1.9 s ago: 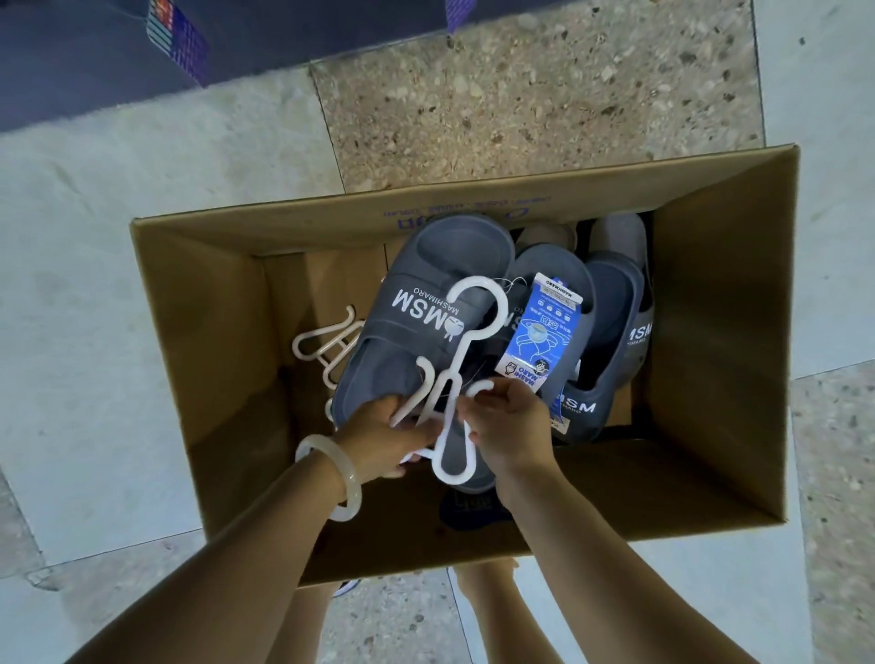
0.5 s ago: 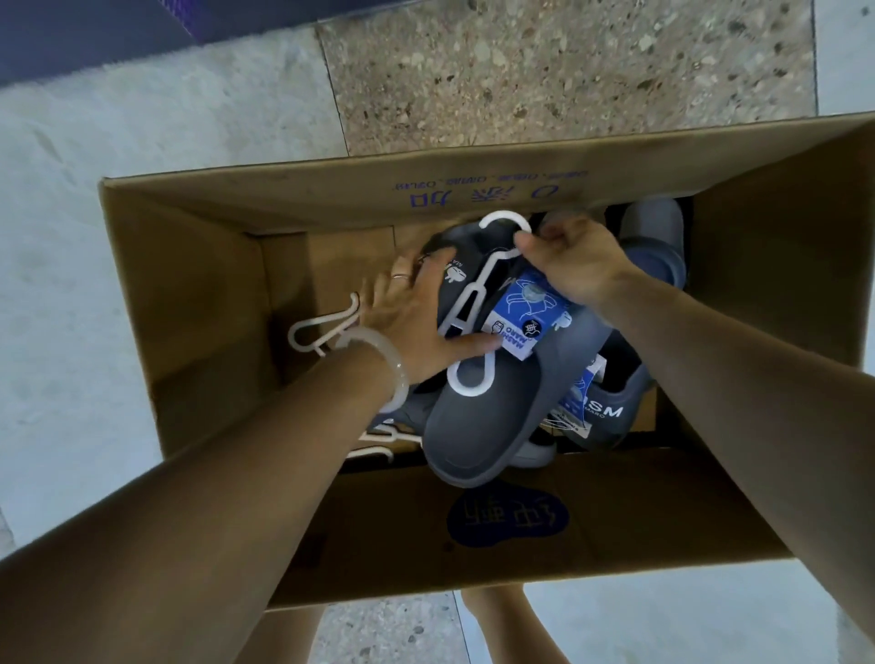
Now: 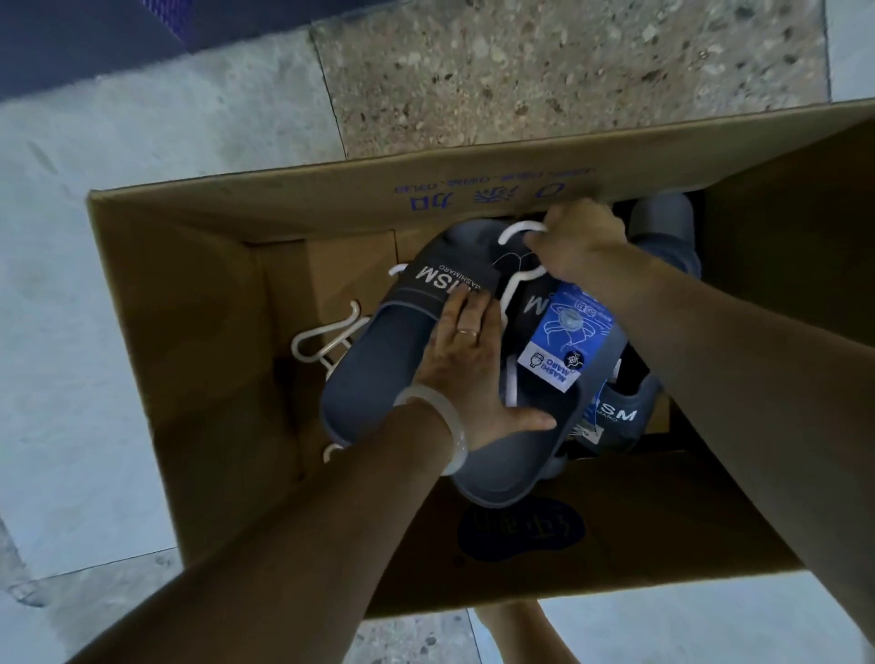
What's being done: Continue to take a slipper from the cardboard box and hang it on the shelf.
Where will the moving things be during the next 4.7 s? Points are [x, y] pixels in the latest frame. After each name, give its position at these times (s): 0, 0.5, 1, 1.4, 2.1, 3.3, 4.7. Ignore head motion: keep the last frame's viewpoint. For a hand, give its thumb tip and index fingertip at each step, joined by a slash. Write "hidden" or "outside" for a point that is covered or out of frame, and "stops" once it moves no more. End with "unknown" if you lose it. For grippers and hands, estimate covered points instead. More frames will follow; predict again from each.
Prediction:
dark grey pair of MSM slippers: [479, 349] [492, 353] [513, 358] [514, 352] hidden hidden hidden
white plastic slipper hanger: [509, 298] [497, 320] [538, 339] [546, 309] hidden hidden hidden
left hand: [548, 413]/[496, 293] [468, 241]/[443, 227] [453, 318]/[447, 293] [430, 340]/[442, 275] unknown
right hand: [517, 226]/[540, 238] [556, 230]/[570, 254] [553, 226]/[567, 242] [585, 167]/[610, 192] unknown

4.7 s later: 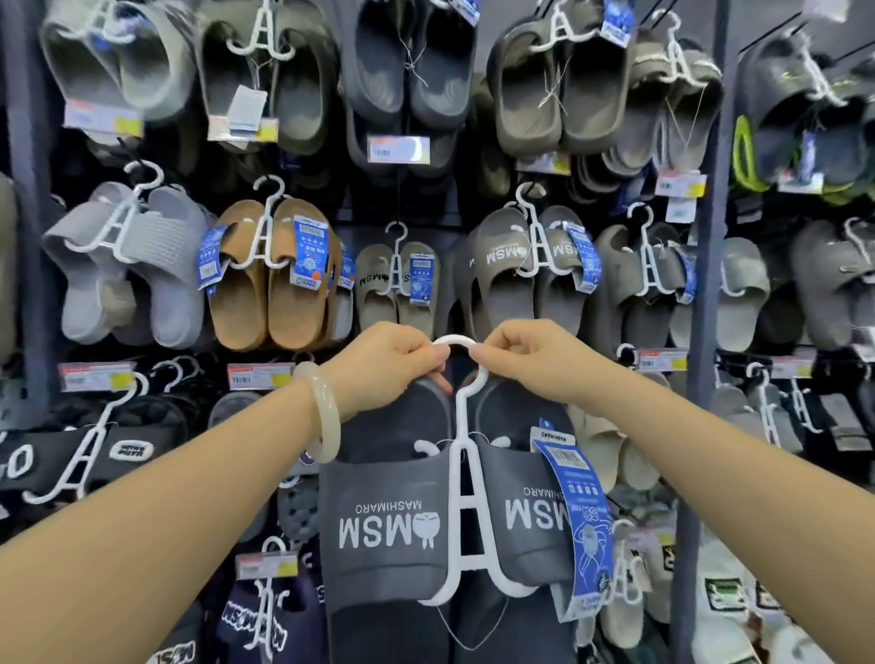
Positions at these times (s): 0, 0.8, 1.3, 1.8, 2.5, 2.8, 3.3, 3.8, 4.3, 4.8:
dark grey pair of MSM slippers: [458, 527] [432, 467] [396, 314] [393, 289] [408, 298] [400, 294] [400, 289] [403, 292] [401, 287] [393, 286]
white plastic slipper hanger: [465, 465] [425, 426] [394, 260] [402, 227] [404, 235] [393, 238] [393, 236] [396, 240] [396, 245] [394, 250]
left hand: [450, 341]/[447, 377] [418, 337]/[414, 363] [369, 193]/[357, 211] [375, 207]/[351, 177] [397, 257]/[384, 224] [393, 258]/[380, 228] [399, 274]/[390, 227] [404, 284]/[393, 231] [398, 290]/[390, 235] [371, 298]/[374, 261]
right hand: [464, 349]/[478, 367] [438, 348]/[460, 367] [400, 193]/[407, 218] [416, 178]/[415, 193] [405, 192]/[416, 204] [385, 270]/[390, 236] [434, 254]/[398, 238] [431, 266]/[401, 246] [431, 295]/[402, 255] [430, 307]/[411, 278]

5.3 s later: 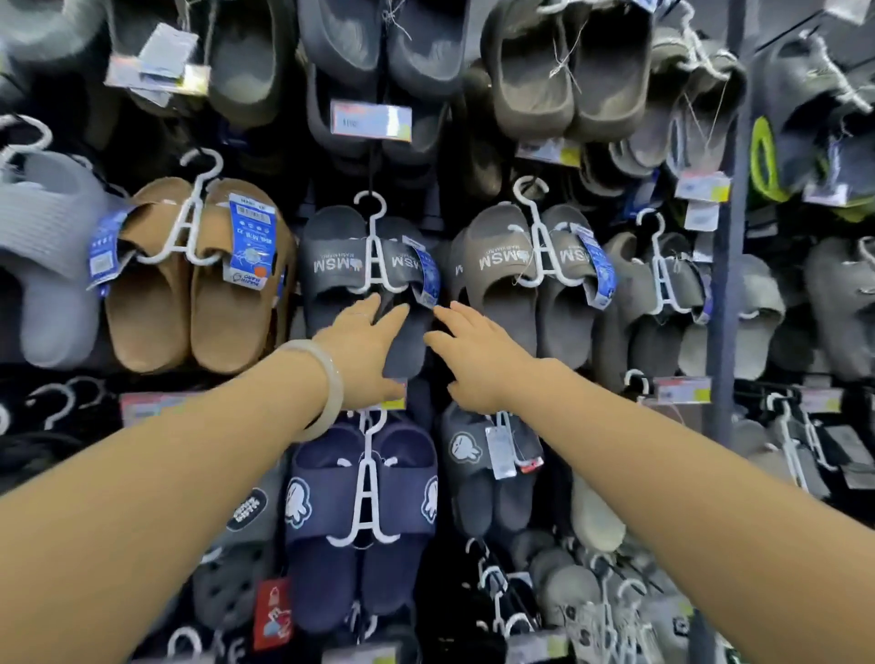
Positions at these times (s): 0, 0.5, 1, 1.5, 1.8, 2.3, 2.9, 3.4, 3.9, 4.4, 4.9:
left hand: [406, 388]/[403, 297] outside/[435, 596] outside outside outside outside outside outside outside outside outside
right hand: [452, 379]/[427, 329] outside/[459, 604] outside outside outside outside outside outside outside outside outside

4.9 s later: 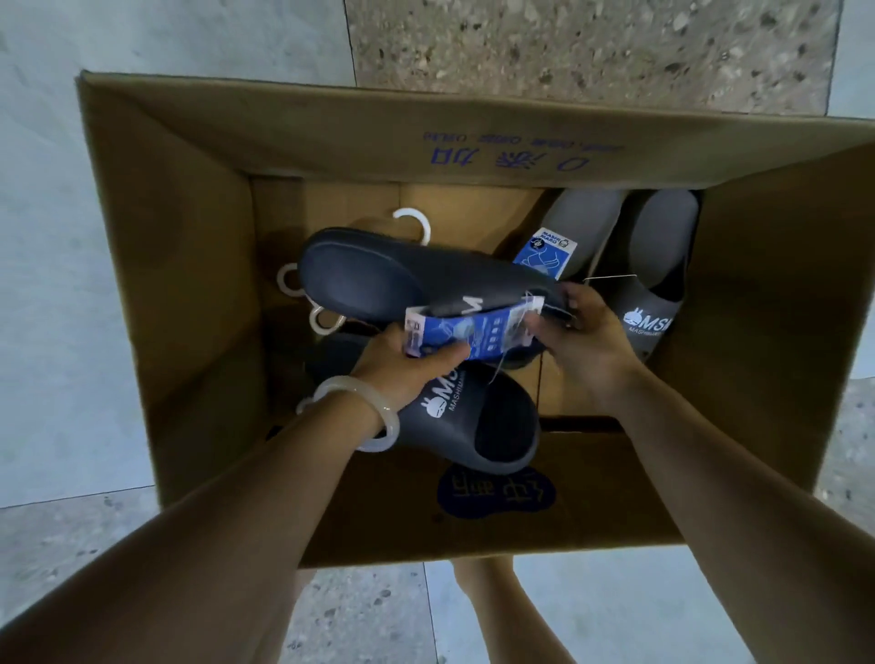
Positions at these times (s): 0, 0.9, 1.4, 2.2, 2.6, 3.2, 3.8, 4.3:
dark grey pair of MSM slippers: [431, 349] [529, 267] [513, 345] [448, 311] [382, 277] [370, 221] [412, 259] [414, 275]
white plastic slipper hanger: [304, 408] [304, 408] [304, 408] [304, 408] [304, 408] [366, 386] [523, 324] [441, 346]
left hand: [463, 347]/[440, 333] [405, 253]/[373, 246] [477, 301]/[486, 315] [410, 317]/[455, 324] [367, 265]/[330, 279] [299, 197]/[361, 225] [327, 235]/[391, 226] [337, 249]/[384, 286]
right hand: [529, 316]/[541, 290] [814, 257]/[845, 247] [623, 302]/[610, 301] [514, 212]/[502, 205] [538, 254]/[528, 265] [413, 372]/[427, 362] [588, 285]/[583, 285] [465, 257]/[460, 261]

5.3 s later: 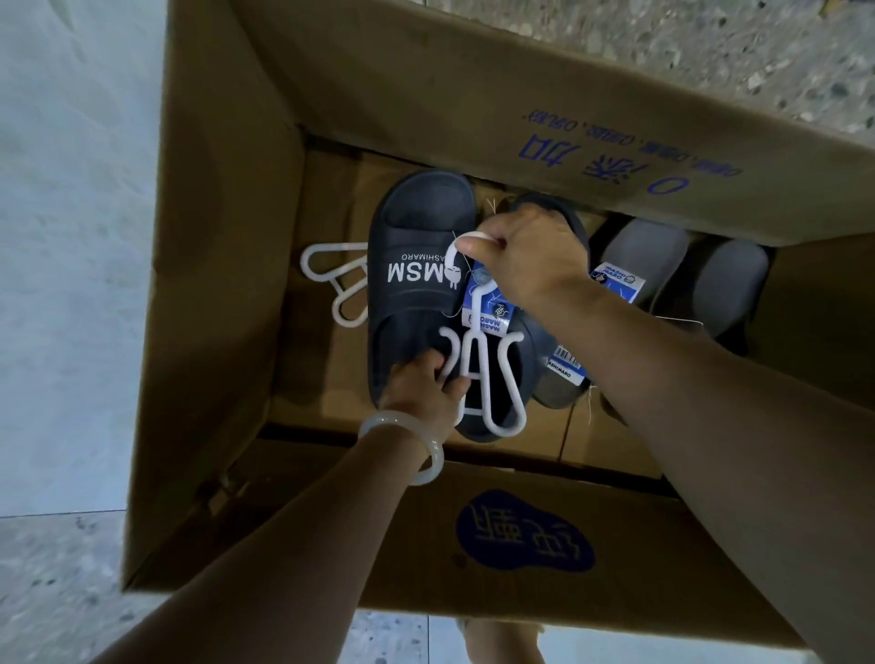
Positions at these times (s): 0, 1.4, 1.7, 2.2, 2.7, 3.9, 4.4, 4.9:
dark grey pair of MSM slippers: [465, 301] [462, 313] [469, 322] [578, 320] hidden hidden hidden hidden
white plastic slipper hanger: [477, 342] [462, 295] [481, 292] hidden hidden hidden hidden hidden
left hand: [465, 371]/[450, 367] [493, 266]/[456, 243] [483, 267]/[470, 256] [640, 265]/[557, 278] unknown
right hand: [456, 230]/[476, 235] [478, 198]/[480, 221] [517, 177]/[516, 213] [716, 81]/[700, 164] unknown

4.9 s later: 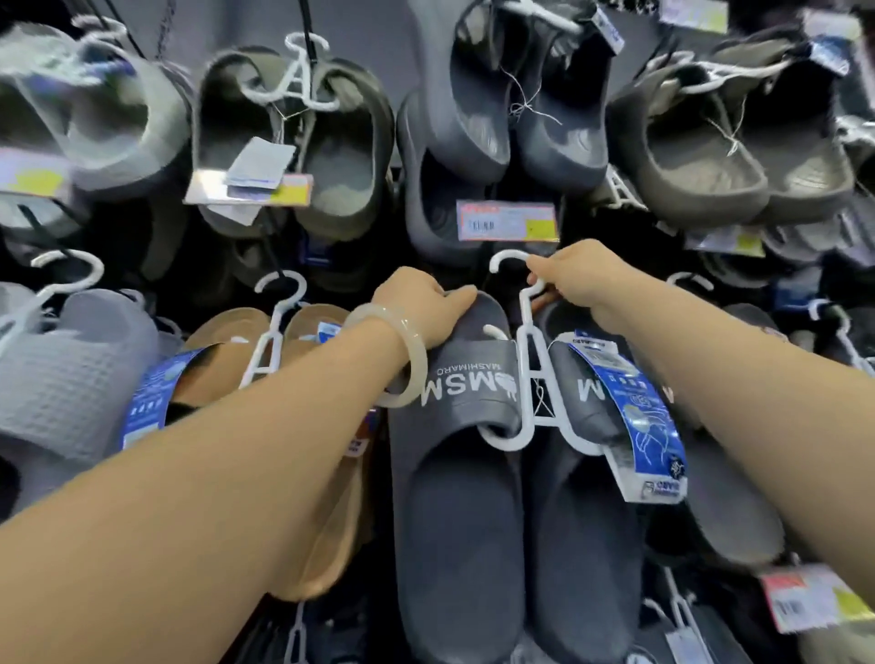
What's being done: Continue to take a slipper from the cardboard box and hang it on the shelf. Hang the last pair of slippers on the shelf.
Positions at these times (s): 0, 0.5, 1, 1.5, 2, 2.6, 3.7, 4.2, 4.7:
dark grey pair of MSM slippers: [520, 472] [516, 451] [511, 460] [537, 451] [496, 446] [494, 443] hidden hidden hidden
white plastic slipper hanger: [530, 349] [514, 347] [506, 349] [517, 343] [497, 358] [496, 368] hidden hidden hidden
left hand: [473, 283]/[446, 318] [464, 290]/[442, 306] [520, 418]/[478, 331] [542, 434]/[481, 373] [508, 444]/[462, 381] [524, 500]/[493, 382] unknown
right hand: [528, 260]/[528, 285] [499, 265]/[504, 295] [551, 450]/[503, 351] [577, 431]/[519, 338] [543, 440]/[505, 346] [523, 495]/[518, 366] unknown

